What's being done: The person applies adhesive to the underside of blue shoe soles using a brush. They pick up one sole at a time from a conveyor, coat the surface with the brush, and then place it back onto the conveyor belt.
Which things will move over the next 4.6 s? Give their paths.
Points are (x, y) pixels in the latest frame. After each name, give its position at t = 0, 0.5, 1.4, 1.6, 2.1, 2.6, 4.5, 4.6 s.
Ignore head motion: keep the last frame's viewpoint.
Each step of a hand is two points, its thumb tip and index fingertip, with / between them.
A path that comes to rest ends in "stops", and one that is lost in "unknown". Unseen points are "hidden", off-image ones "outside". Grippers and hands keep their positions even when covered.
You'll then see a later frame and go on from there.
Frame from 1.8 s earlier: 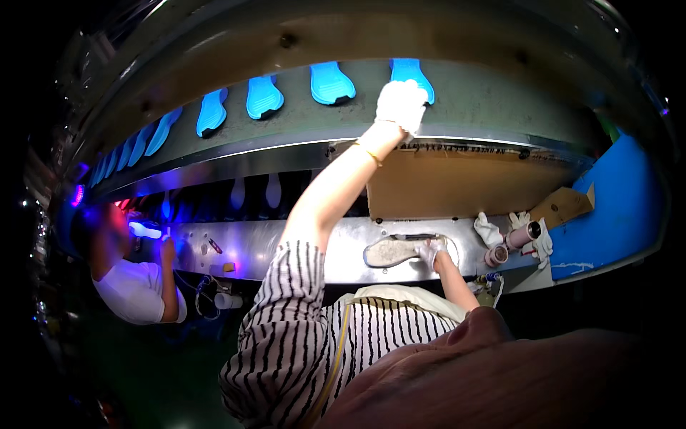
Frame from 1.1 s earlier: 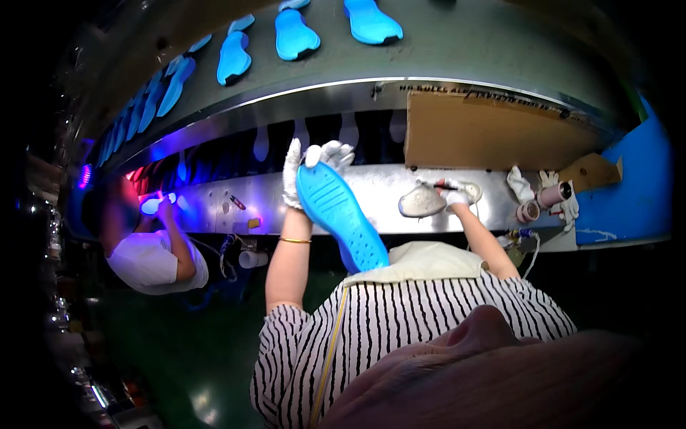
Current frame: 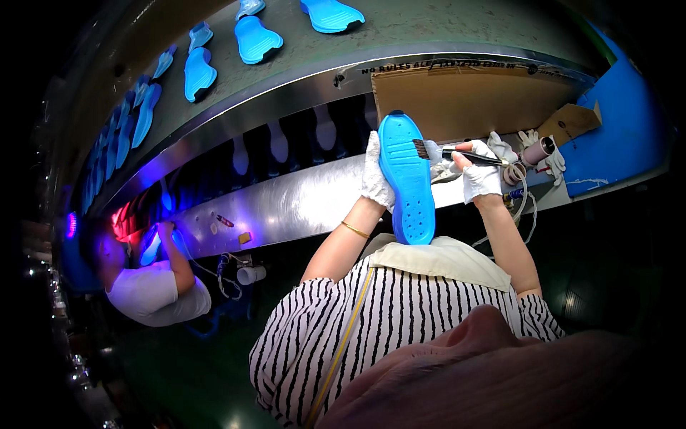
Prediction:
blue shoe sole: (407, 178) (427, 185) (424, 183) (419, 184) (410, 191) (402, 173) (422, 159) (421, 159)
black glue brush with hose: (461, 156) (470, 146) (465, 156) (454, 182) (445, 213) (454, 202) (447, 196) (447, 198)
left hand: (368, 132)/(416, 132) (388, 136)/(434, 136) (384, 145)/(421, 134) (380, 143)/(423, 136) (369, 147)/(414, 146) (372, 169)/(416, 159) (435, 132)/(427, 140) (434, 132)/(427, 141)
right hand: (455, 156)/(456, 149) (459, 146)/(463, 139) (449, 154)/(453, 150) (436, 179)/(443, 173) (432, 212)/(437, 206) (442, 200)/(441, 197) (435, 210)/(436, 202) (435, 212)/(436, 204)

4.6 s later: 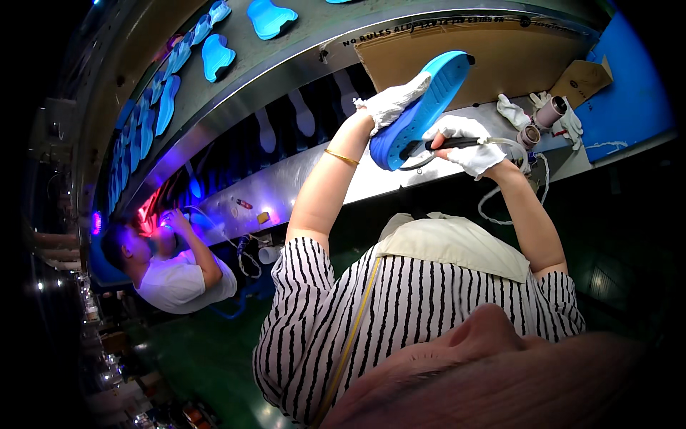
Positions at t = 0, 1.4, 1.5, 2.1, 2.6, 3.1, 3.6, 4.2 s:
blue shoe sole: (422, 110) (417, 131) (409, 128) (395, 113) (396, 90) (390, 82) (412, 100) (435, 119)
black glue brush with hose: (450, 143) (450, 142) (447, 150) (445, 157) (447, 152) (444, 157) (444, 173) (438, 155)
left hand: (427, 80)/(428, 95) (377, 111)/(418, 103) (369, 109)/(413, 101) (342, 97)/(395, 83) (348, 105)/(405, 80) (341, 97)/(398, 73) unknown
right hand: (440, 159)/(439, 150) (432, 140)/(437, 131) (430, 150)/(433, 140) (429, 160)/(430, 150) (434, 152)/(435, 147) (429, 162)/(430, 154) (432, 174)/(431, 168) (428, 173)/(426, 166)

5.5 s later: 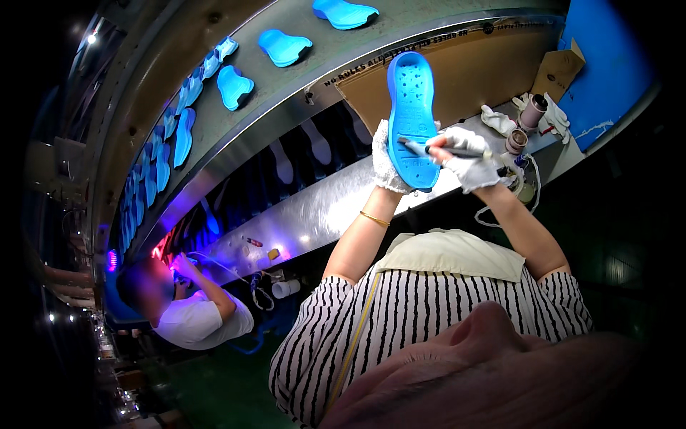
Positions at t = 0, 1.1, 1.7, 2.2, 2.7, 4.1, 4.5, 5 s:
blue shoe sole: (413, 120) (397, 54) outside outside outside hidden hidden hidden
blue shoe sole: (345, 13) (345, 13) (341, 17) (358, 187) (398, 175) (391, 147) (307, 130) (314, 119)
black glue brush with hose: (446, 150) (499, 128) (498, 141) (459, 137) (420, 135) (441, 190) (388, 167) (387, 163)
left hand: (378, 121)/(422, 114) (374, 41)/(419, 42) (366, 38)/(358, 31) (303, 98)/(340, 111) (349, 144)/(391, 125) (347, 155)/(405, 131) (277, 147)/(334, 104) (284, 132)/(358, 99)
right hand: (432, 155)/(432, 151) (483, 137)/(487, 123) (487, 142)/(490, 130) (454, 139)/(458, 129) (404, 136)/(409, 130) (430, 193)/(430, 183) (378, 174)/(380, 165) (378, 174)/(379, 165)

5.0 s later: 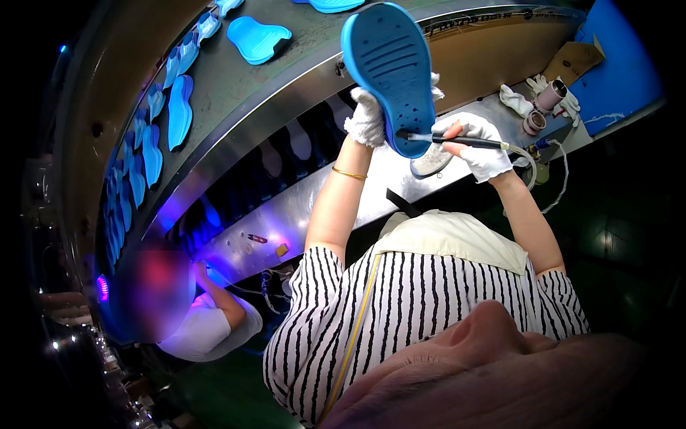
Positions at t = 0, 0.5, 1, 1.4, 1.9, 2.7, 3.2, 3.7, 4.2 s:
blue shoe sole: (393, 82) (446, 100) (447, 116) (404, 100) (465, 150) (436, 122) (436, 103) (446, 99) (462, 100)
black glue brush with hose: (456, 139) (469, 149) (482, 133) (503, 126) (489, 133) (484, 158) (484, 161) (474, 176) (485, 179)
left hand: (348, 97)/(423, 66) (438, 66)/(447, 85) (450, 78)/(447, 93) (351, 74)/(402, 69) (423, 121)/(457, 121) (376, 104)/(426, 88) (379, 108)/(433, 86) (378, 96)/(438, 79) (390, 73)/(450, 81)
right hand: (445, 150)/(446, 141) (462, 165)/(460, 155) (473, 152)/(474, 143) (492, 136)/(494, 123) (475, 132)/(481, 123) (470, 163)/(472, 154) (468, 166)/(470, 158) (466, 177)/(467, 168) (471, 189)/(476, 180)

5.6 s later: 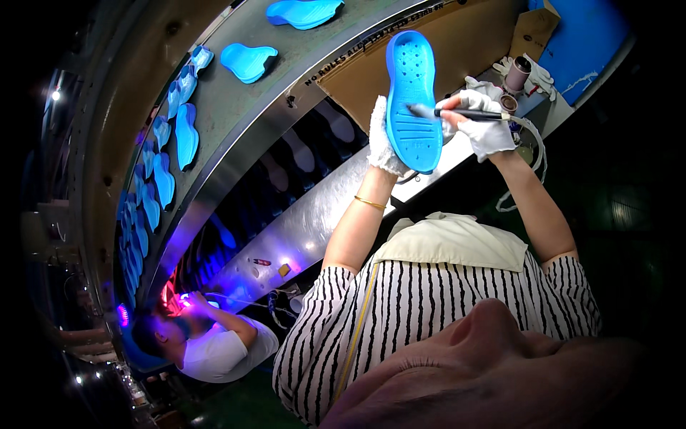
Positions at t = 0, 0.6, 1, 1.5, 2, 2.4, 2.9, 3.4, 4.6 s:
blue shoe sole: (413, 102) (400, 104) (389, 92) outside outside outside outside hidden hidden
blue shoe sole: (304, 12) (304, 12) (304, 12) (304, 12) (313, 5) (318, 82) (401, 192) (402, 179) (349, 157)
black glue brush with hose: (459, 114) (445, 102) (443, 95) (477, 89) (481, 109) (501, 106) (454, 131) (431, 136) (433, 180)
left hand: (376, 98)/(418, 95) (369, 100)/(413, 92) (361, 87)/(402, 81) outside (345, 27)/(339, 19) (196, 89)/(234, 89) (342, 143)/(401, 121) (354, 145)/(397, 124) (319, 165)/(385, 119)
right hand: (441, 122)/(440, 118) (432, 98)/(432, 92) (433, 100)/(430, 87) (464, 96)/(465, 86) (471, 115)/(470, 103) (486, 106)/(492, 99) (439, 132)/(446, 124) (417, 143)/(420, 132) (423, 180)/(422, 175)

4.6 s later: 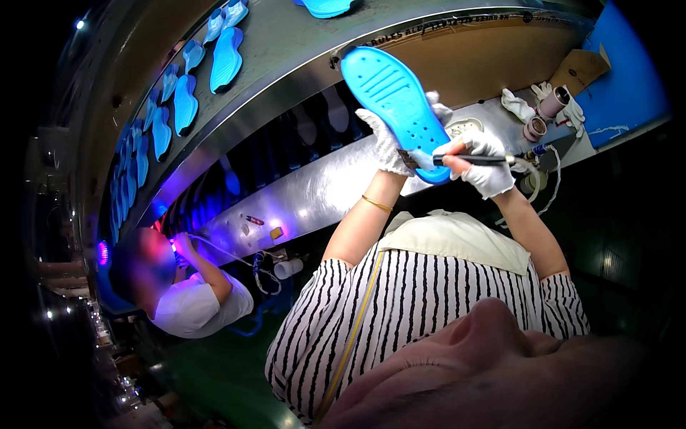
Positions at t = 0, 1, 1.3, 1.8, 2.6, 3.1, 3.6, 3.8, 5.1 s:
blue shoe sole: (398, 112) (441, 109) (440, 117) (435, 108) (452, 144) (433, 125) (425, 126) (447, 118) (442, 117)
black glue brush with hose: (457, 160) (459, 154) (463, 145) (482, 142) (477, 141) (466, 166) (477, 148) (483, 148) (467, 157)
left hand: (352, 114)/(426, 92) (429, 77)/(446, 88) (447, 79)/(451, 94) (423, 69)/(439, 88) (411, 114)/(451, 121) (387, 103)/(430, 94) (365, 96)/(416, 80) (386, 99)/(443, 83) (382, 70)/(444, 72)
right hand: (447, 157)/(448, 152) (448, 166)/(449, 158) (451, 158)/(454, 152) (471, 153)/(472, 146) (458, 140)/(462, 129) (448, 165)/(452, 153) (461, 150)/(462, 143) (466, 151)/(469, 144) (456, 164)/(459, 158)

